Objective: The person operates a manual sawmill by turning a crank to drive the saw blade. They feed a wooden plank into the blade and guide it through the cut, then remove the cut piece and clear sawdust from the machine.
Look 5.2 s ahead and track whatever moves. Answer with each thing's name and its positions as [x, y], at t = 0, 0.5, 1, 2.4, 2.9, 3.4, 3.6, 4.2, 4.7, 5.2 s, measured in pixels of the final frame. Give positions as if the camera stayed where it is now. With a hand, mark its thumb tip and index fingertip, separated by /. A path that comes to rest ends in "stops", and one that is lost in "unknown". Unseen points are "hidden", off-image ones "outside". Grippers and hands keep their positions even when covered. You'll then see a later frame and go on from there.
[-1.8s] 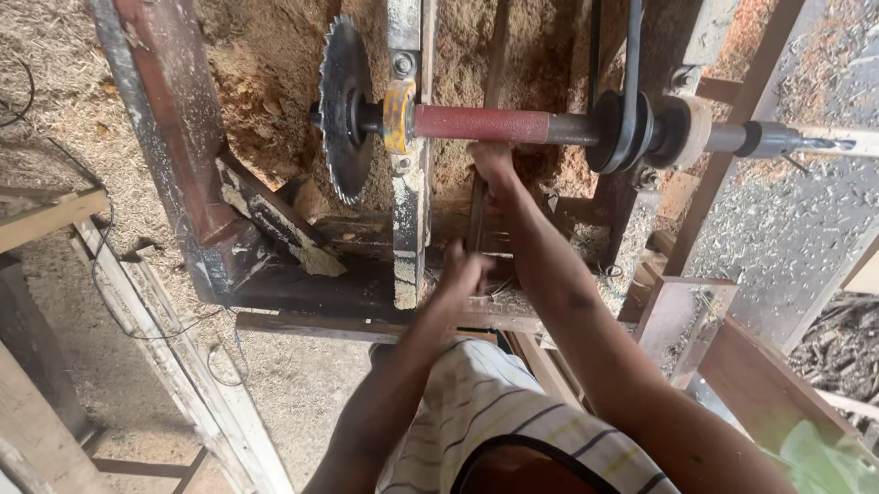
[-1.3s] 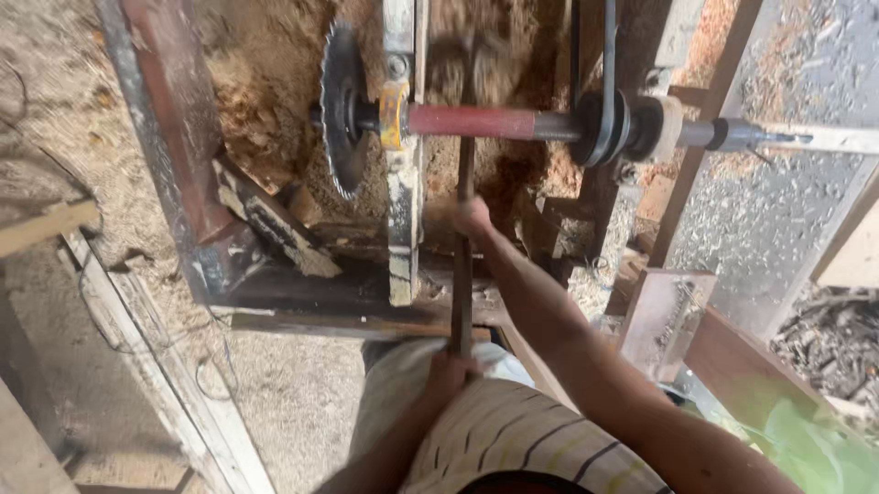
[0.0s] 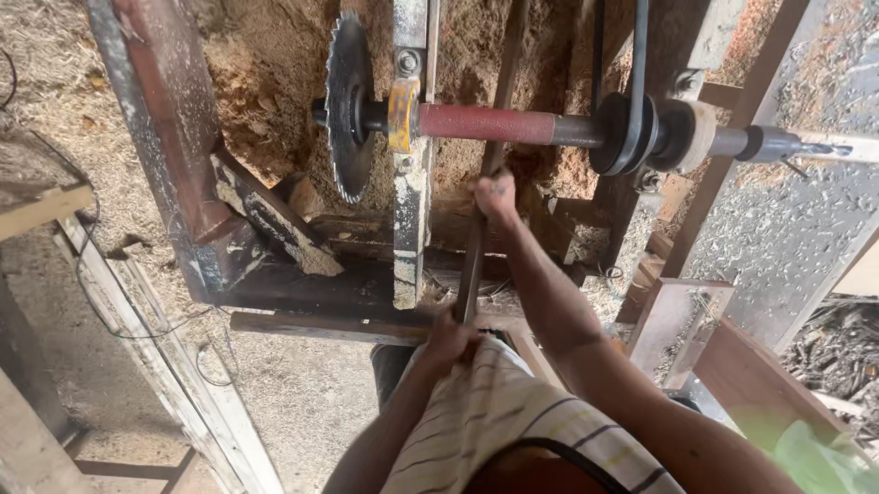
long wooden-handled scraper tool: [493, 158] [491, 145] [505, 104] [465, 215] [508, 213] [468, 286] [471, 231] [504, 190] [446, 284] [505, 165]
left hand: [477, 327]/[475, 317] [488, 295]/[485, 309] [499, 259]/[490, 258] [430, 411]/[418, 386] [456, 337]/[462, 327] [479, 442]/[477, 425] [465, 382]/[465, 366] [486, 327]/[474, 285] [415, 477]/[396, 400] [481, 305]/[466, 246]
right hand: [478, 181]/[470, 182] [470, 164]/[473, 172] [481, 127]/[490, 135] [451, 214]/[441, 224] [497, 173]/[489, 189] [463, 224]/[451, 233] [466, 206]/[462, 206] [502, 145]/[496, 151] [448, 241]/[440, 253] [506, 115]/[509, 119]

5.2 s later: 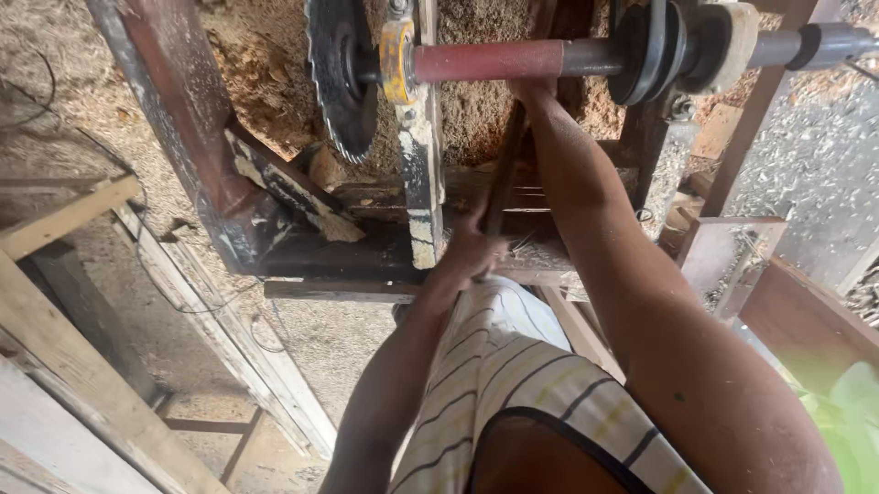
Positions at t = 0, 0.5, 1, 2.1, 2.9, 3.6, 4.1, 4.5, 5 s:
long wooden-handled scraper tool: [519, 110] [516, 159] [464, 218] [445, 248] [492, 215] [488, 116] [472, 197] [532, 141] [490, 222]
left hand: [499, 260]/[482, 201] [470, 322]/[457, 270] [429, 406]/[412, 335] [410, 446]/[394, 373] [445, 374]/[439, 318] [493, 252]/[464, 197] [458, 392]/[444, 326] [472, 324]/[468, 258] [367, 383]/[390, 327]
right hand: [519, 54]/[523, 58] [504, 143]/[508, 150] [467, 182]/[471, 183] [446, 203]/[443, 223] [480, 186]/[480, 197] [480, 75]/[480, 85] [471, 149]/[466, 155] [537, 112]/[532, 115] [501, 198]/[500, 203]

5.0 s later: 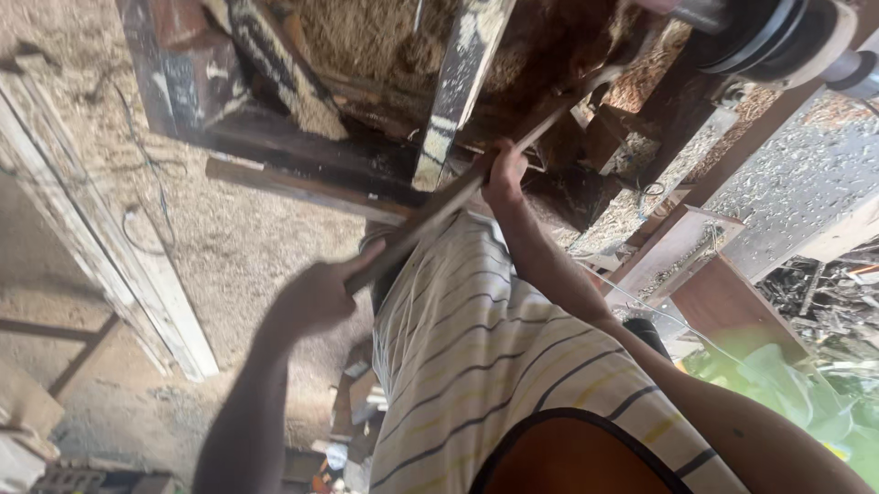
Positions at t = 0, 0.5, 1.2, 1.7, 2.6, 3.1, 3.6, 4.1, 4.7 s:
long wooden-handled scraper tool: [501, 158] [514, 139] [549, 88] [575, 61] [556, 99] [536, 95] [515, 117] [520, 103] [522, 102]
left hand: [342, 302]/[377, 245] [335, 250]/[385, 192] [368, 216]/[392, 165] [412, 164]/[446, 113] [399, 245]/[417, 180] [364, 182]/[406, 125] [313, 222]/[356, 156] [339, 150]/[392, 92] [375, 143]/[416, 96]
right hand: [501, 138]/[498, 143] [534, 111]/[527, 113] [539, 73]/[540, 82] [574, 41]/[580, 37] [556, 73]/[540, 70] [556, 69]/[547, 82] [504, 95]/[498, 97] [533, 79]/[524, 82] [559, 73]/[547, 88]

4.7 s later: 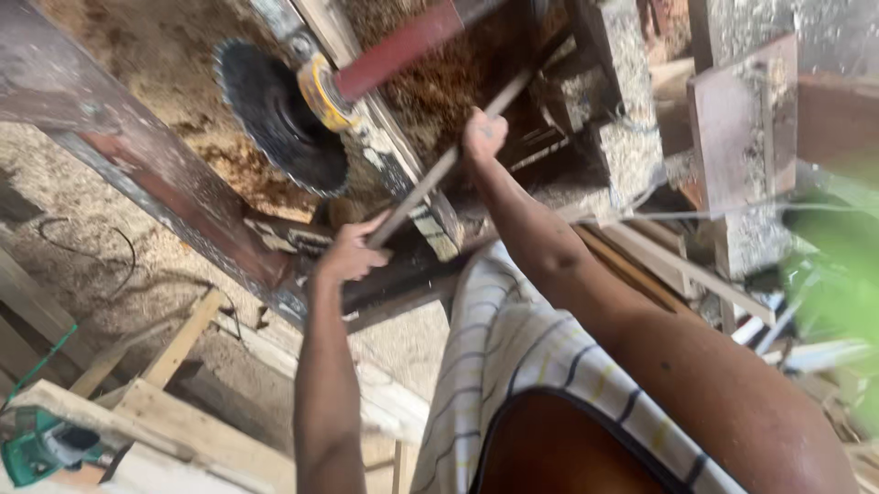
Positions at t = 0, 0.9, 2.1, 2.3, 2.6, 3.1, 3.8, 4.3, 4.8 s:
long wooden-handled scraper tool: [467, 140] [495, 124] [452, 160] [481, 165] [501, 113] [481, 185] [471, 127] [462, 38] [490, 59]
left hand: [389, 259]/[394, 207] [417, 241]/[420, 189] [388, 314]/[380, 258] [406, 332]/[396, 279] [449, 268]/[440, 220] [425, 357]/[410, 304] [484, 291]/[459, 248] [484, 198]/[457, 151] [520, 226]/[483, 183]
right hand: [480, 92]/[486, 105] [494, 98]/[479, 108] [454, 141]/[445, 150] [461, 161]/[451, 164] [483, 109]/[476, 113] [464, 180]/[457, 185] [468, 128]/[463, 133] [452, 8]/[449, 27] [478, 64]/[478, 69]

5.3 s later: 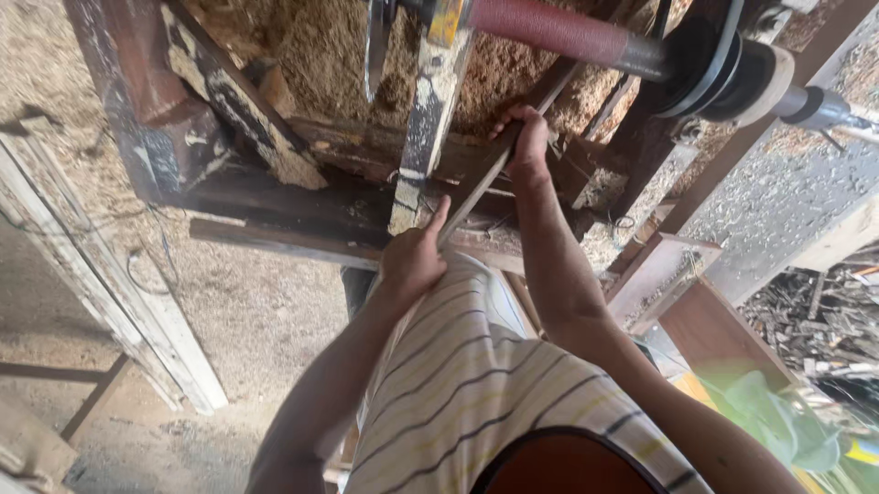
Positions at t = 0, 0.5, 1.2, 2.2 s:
long wooden-handled scraper tool: [536, 113] [533, 122] [544, 97] [492, 143]
left hand: [434, 256]/[443, 193] [437, 255]/[440, 201] [474, 243]/[472, 193] [375, 312]/[378, 250]
right hand: [517, 110]/[514, 112] [517, 119]/[511, 119] [530, 76]/[526, 86] [537, 167]/[540, 166]

